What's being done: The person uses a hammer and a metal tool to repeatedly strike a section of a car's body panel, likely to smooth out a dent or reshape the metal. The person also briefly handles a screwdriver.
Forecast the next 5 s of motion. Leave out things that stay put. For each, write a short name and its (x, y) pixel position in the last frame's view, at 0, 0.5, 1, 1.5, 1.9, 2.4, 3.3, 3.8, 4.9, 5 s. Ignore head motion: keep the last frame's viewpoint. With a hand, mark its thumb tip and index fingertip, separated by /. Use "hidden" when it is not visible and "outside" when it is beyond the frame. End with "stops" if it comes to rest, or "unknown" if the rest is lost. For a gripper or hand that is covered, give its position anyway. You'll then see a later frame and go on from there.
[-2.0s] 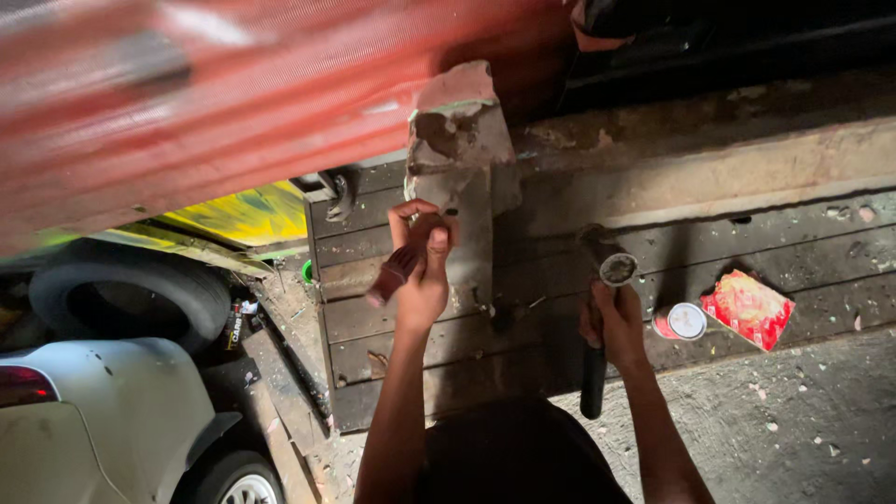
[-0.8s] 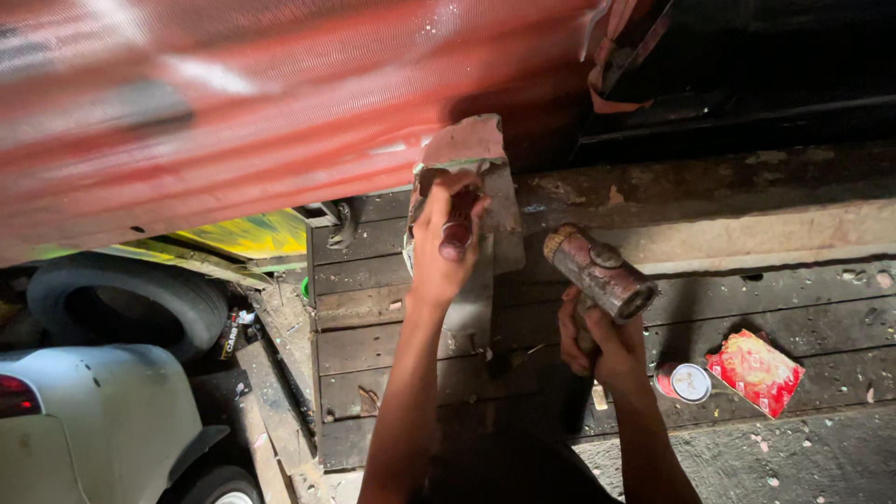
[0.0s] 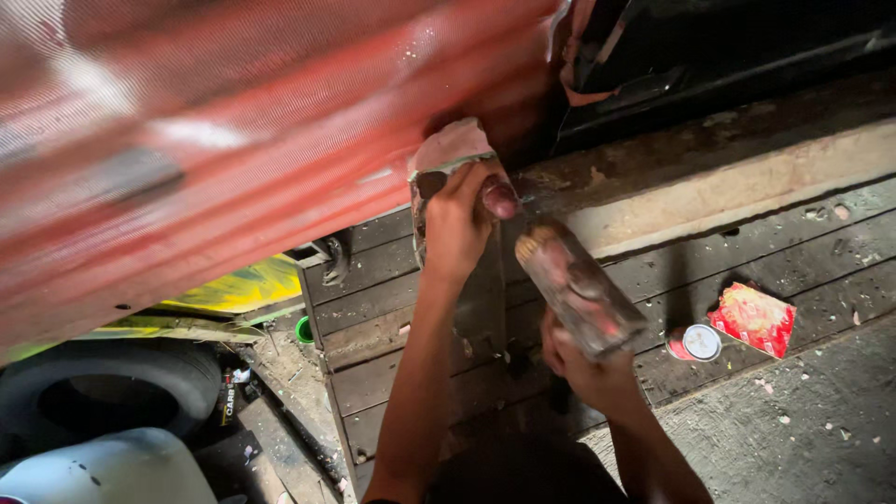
metal hammer with black grip: (581, 297) (746, 390) (643, 277) (584, 264) (797, 385) (785, 351) (574, 291) (571, 316) (575, 324) (598, 384)
red-handled screwdriver: (497, 197) (503, 188) (477, 185) (505, 193) (514, 194) (519, 200) (505, 206) (501, 238) (499, 215) (499, 216)
left hand: (486, 200)/(499, 171) (481, 191)/(497, 165) (467, 206)/(485, 161) (486, 204)/(502, 166) (499, 199)/(509, 168) (497, 202)/(510, 172) (490, 205)/(498, 161) (485, 230)/(499, 201) (477, 214)/(493, 186) (479, 211)/(493, 187)
right hand: (554, 326)/(556, 318) (634, 363)/(619, 374) (606, 300)/(608, 311) (560, 298)/(568, 314) (677, 376)/(675, 392) (699, 346)/(705, 349) (551, 327)/(561, 342) (545, 340)/(554, 352) (547, 345)/(551, 344) (549, 352)/(551, 350)

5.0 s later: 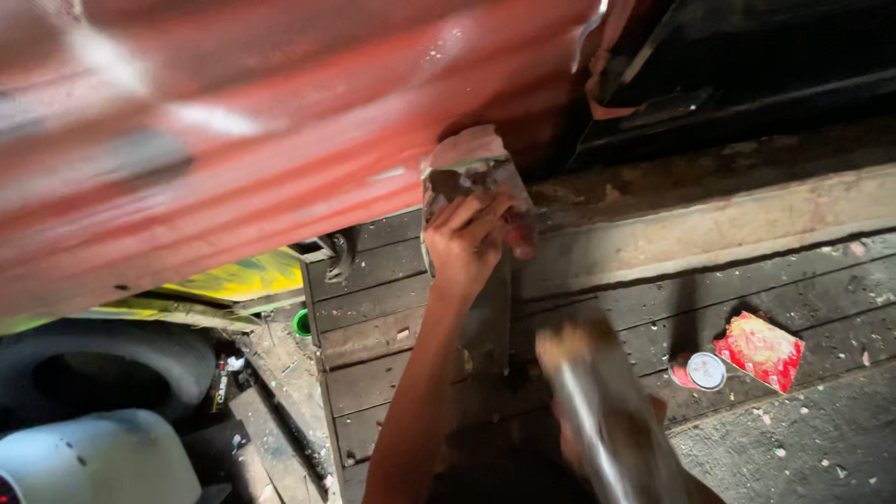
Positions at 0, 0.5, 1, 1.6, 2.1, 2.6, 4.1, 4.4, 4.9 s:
metal hammer with black grip: (605, 413) (639, 418) (609, 411) (620, 311) (588, 288) (551, 333) (593, 338) (598, 335) (603, 325)
red-handled screwdriver: (514, 228) (514, 229) (512, 232) (506, 226) (441, 262) (451, 364) (561, 362) (563, 352) (560, 366)
left hand: (493, 221)/(510, 198) (495, 226)/(510, 196) (490, 222)/(510, 195) (484, 225)/(502, 194) (440, 249)/(448, 222) (465, 361)/(461, 351) (591, 398)/(585, 370) (580, 379)/(575, 353) (535, 372)/(532, 349)
right hand: (555, 375)/(558, 372) (557, 368)/(558, 364) (552, 346)/(553, 341) (578, 331)/(582, 353) (555, 303)/(565, 298) (539, 349)/(555, 336) (586, 342)/(590, 321) (586, 340)/(584, 324) (559, 330)/(555, 321)

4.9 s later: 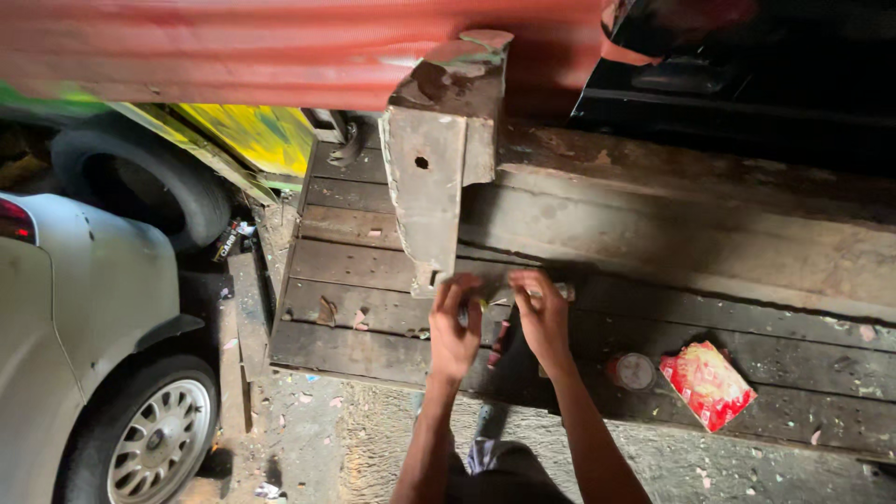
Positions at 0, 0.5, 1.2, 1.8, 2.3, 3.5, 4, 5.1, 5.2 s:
long rusty car bumper panel: (672, 213) (672, 213) (669, 194) (685, 184) (682, 180) (683, 171) (728, 199) (736, 213) (740, 212)
left hand: (470, 304)/(476, 283) (428, 198)/(405, 162) (416, 118)/(414, 100) (415, 145)/(413, 114) (414, 147)/(416, 117) (417, 133)/(417, 87) (629, 237)/(644, 210) (703, 252)/(721, 166) (702, 253)/(724, 165)
right hand: (514, 284)/(515, 277) (502, 205)/(519, 188) (482, 143)/(516, 110) (484, 161)/(526, 117) (485, 156)/(526, 114) (542, 181)/(550, 152) (650, 232)/(681, 187) (750, 266)/(727, 182) (749, 262)/(730, 181)

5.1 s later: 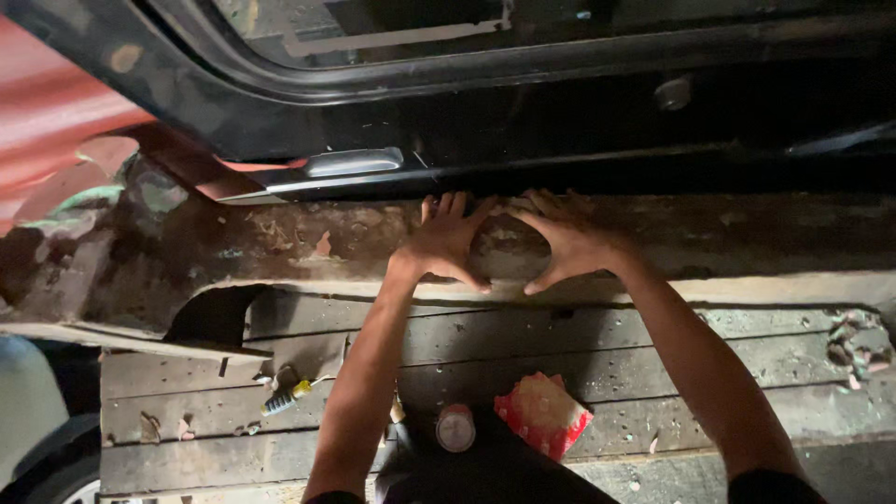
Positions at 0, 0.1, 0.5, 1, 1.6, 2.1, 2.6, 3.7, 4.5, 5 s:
long rusty car bumper panel: (511, 248) (513, 247) (524, 258) (533, 260) (535, 262) (532, 257) (545, 249) (538, 236) (533, 232) (489, 227)
left hand: (482, 298)/(493, 196) (483, 299)/(495, 196) (484, 317)/(493, 210) (486, 324)/(493, 211) (482, 316)/(496, 223) (481, 313)/(487, 219) (480, 297)/(494, 215) (470, 291)/(481, 208) (486, 287)/(484, 222) (453, 301)/(453, 279)
right hand: (535, 301)/(509, 208) (532, 298)/(508, 209) (583, 326)/(551, 221) (593, 321)/(572, 222) (596, 317)/(560, 230) (602, 310)/(579, 233) (658, 280)/(671, 282) (651, 250)/(653, 230) (645, 238)/(650, 244) (586, 273)/(577, 260)

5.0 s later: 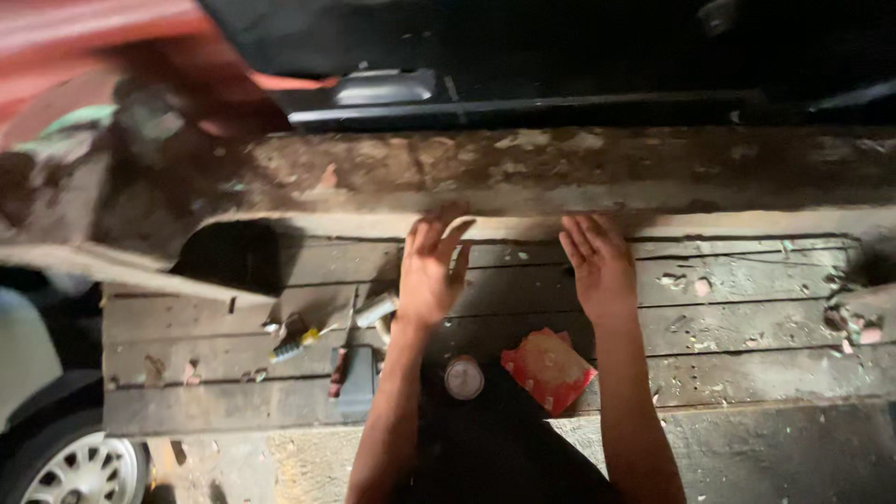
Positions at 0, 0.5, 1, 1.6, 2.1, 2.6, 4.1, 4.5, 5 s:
metal hammer with black grip: (382, 325) (382, 325) (382, 325) (382, 325) (392, 328) (379, 318) (372, 348) (394, 372) (397, 372)
yellow and black stubby screwdriver: (298, 343) (298, 343) (298, 343) (298, 343) (314, 342) (268, 353) (285, 335) (308, 331) (298, 327)
left hand: (466, 247)/(468, 223) (374, 346)/(383, 332) (267, 403)/(274, 394) (288, 371)/(292, 361) (318, 356)/(316, 326) (288, 367)/(273, 340) (325, 343)/(310, 332) (352, 362)/(344, 346) (365, 382)/(357, 355)
right hand: (598, 225)/(589, 213) (483, 284)/(472, 275) (381, 344)/(372, 341) (387, 361)/(389, 355) (406, 336)/(427, 318) (390, 325)/(411, 318) (377, 361)/(395, 346) (395, 390)/(421, 366) (398, 393)/(425, 367)

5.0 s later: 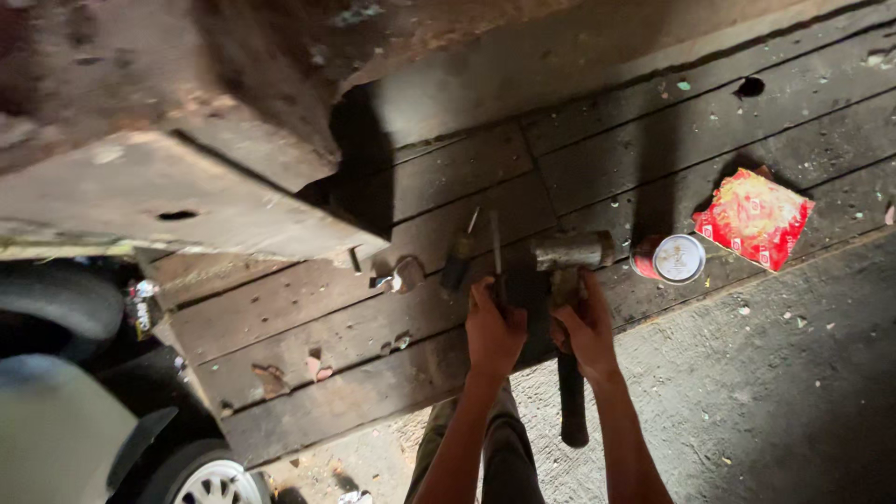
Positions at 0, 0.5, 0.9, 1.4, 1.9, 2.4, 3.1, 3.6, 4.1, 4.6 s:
metal hammer with black grip: (568, 277) (569, 245) (545, 214) (525, 99) (469, 23) outside outside hidden outside outside
red-handled screwdriver: (500, 280) (454, 260) (326, 306) (143, 100) (107, 52) outside outside outside outside outside
left hand: (513, 308)/(491, 280) (446, 308)/(466, 268) (336, 311)/(362, 233) (228, 183)/(167, 24) (182, 119)/outside (172, 2)/outside outside outside outside outside
right hand: (558, 308)/(576, 268) (548, 289)/(559, 221) (511, 263)/(525, 151) (558, 134)/(514, 112) (496, 98)/(442, 91) (417, 110)/(440, 158) (533, 194)/(537, 187) (631, 231)/(632, 181) (539, 47)/outside (554, 146)/(541, 148)

